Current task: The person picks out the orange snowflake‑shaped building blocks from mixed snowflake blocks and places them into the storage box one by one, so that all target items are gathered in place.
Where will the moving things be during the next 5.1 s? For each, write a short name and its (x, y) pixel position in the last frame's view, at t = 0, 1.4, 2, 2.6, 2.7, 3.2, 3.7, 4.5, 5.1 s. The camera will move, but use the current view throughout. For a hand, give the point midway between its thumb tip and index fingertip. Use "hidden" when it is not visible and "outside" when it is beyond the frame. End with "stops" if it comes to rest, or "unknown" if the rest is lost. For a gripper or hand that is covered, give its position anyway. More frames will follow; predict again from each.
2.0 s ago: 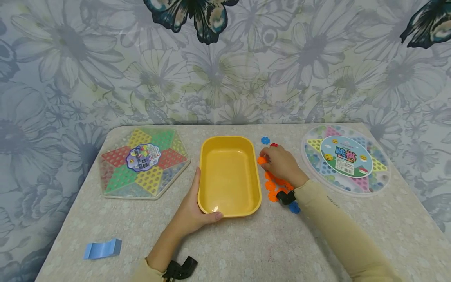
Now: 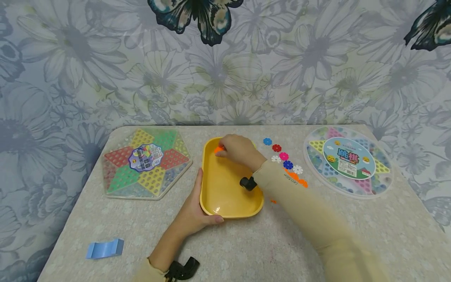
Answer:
orange snowflake block: (219, 150) (217, 158) stops
orange snowflake block: (283, 171) (283, 171) (283, 171) (283, 171) (283, 171) (284, 171) (284, 172) (279, 160) (236, 148)
right hand: (214, 154) (220, 146) (263, 153) (278, 172) (278, 171) (278, 172) (277, 173) (272, 161) (230, 150)

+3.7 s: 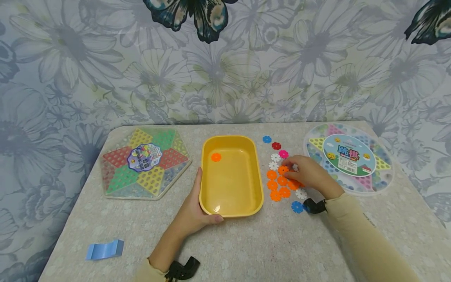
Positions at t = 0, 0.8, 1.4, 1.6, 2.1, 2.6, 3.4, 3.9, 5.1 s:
orange snowflake block: (284, 170) (278, 158) (235, 147) (222, 153) (214, 167) stops
right hand: (277, 171) (271, 160) (229, 149) (216, 155) (210, 170) (211, 172) (212, 172) (223, 152) (266, 175)

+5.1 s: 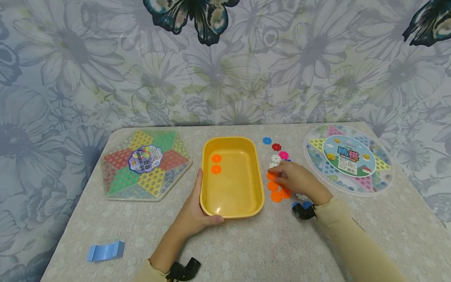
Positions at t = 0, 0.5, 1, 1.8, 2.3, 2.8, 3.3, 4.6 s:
orange snowflake block: (272, 175) (272, 176) (273, 177) (265, 154) (226, 162) (214, 178) (214, 181) (216, 183)
right hand: (266, 176) (267, 176) (267, 177) (259, 157) (221, 164) (209, 180) (211, 185) (250, 159)

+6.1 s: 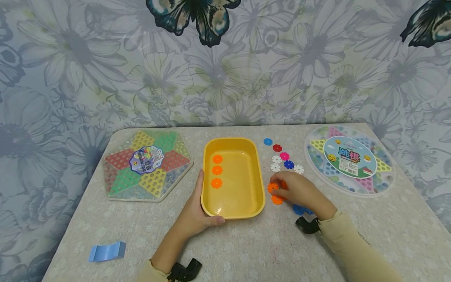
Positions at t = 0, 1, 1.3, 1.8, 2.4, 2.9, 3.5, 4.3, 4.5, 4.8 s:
orange snowflake block: (273, 188) (275, 174) (269, 164) (239, 170) (230, 179) (218, 189) (215, 196) stops
right hand: (265, 189) (270, 178) (262, 168) (233, 175) (223, 183) (212, 191) (211, 197) (230, 161) (247, 161) (265, 178)

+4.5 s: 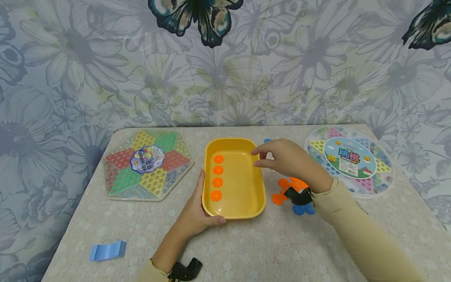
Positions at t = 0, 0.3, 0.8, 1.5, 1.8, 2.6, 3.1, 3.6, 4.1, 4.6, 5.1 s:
orange snowflake block: (278, 199) (278, 199) (278, 199) (278, 199) (279, 201) (268, 177) (239, 187) (222, 204) (217, 210) stops
right hand: (248, 161) (265, 178) (272, 201) (272, 201) (273, 203) (262, 182) (235, 191) (219, 207) (212, 211) (219, 193) (266, 171)

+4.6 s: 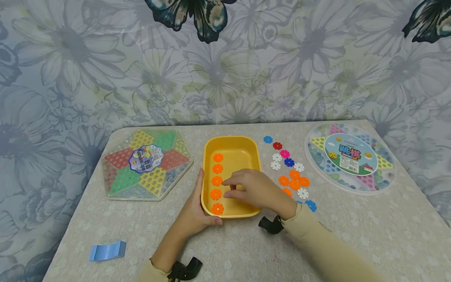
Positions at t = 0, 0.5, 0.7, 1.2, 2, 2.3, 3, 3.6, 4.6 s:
orange snowflake block: (284, 181) (284, 181) (284, 181) (284, 181) (283, 182) (283, 183) (284, 183) (276, 165) (237, 153)
right hand: (218, 192) (266, 168) (276, 175) (278, 182) (276, 182) (276, 182) (276, 186) (269, 168) (231, 156)

